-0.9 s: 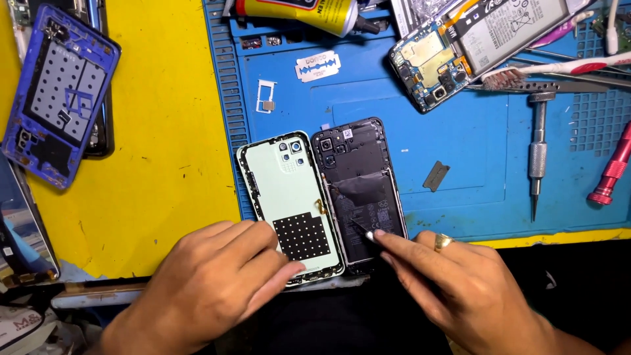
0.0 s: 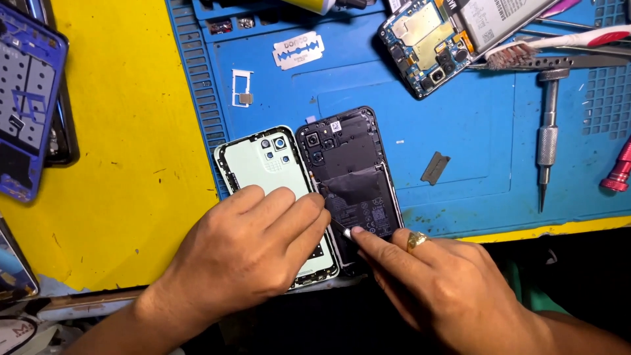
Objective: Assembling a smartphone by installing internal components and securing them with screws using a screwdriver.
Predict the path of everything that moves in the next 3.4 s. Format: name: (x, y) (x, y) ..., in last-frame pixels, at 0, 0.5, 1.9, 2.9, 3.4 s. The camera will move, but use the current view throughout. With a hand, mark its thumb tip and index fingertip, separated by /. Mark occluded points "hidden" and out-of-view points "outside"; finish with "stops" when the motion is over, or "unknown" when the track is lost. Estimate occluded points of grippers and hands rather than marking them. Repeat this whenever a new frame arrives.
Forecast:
silver-handled precision knife: (351, 236) (350, 232) outside outside outside
mint green phone back cover: (273, 187) (273, 186) (273, 211) (263, 221) (257, 227)
left hand: (324, 216)/(314, 221) (327, 215)/(311, 226) (278, 307)/(271, 288) (256, 318)/(263, 305) (255, 329)/(259, 318)
right hand: (375, 264)/(357, 227) (375, 263)/(355, 225) outside (372, 265)/(406, 177) (362, 253)/(402, 162)

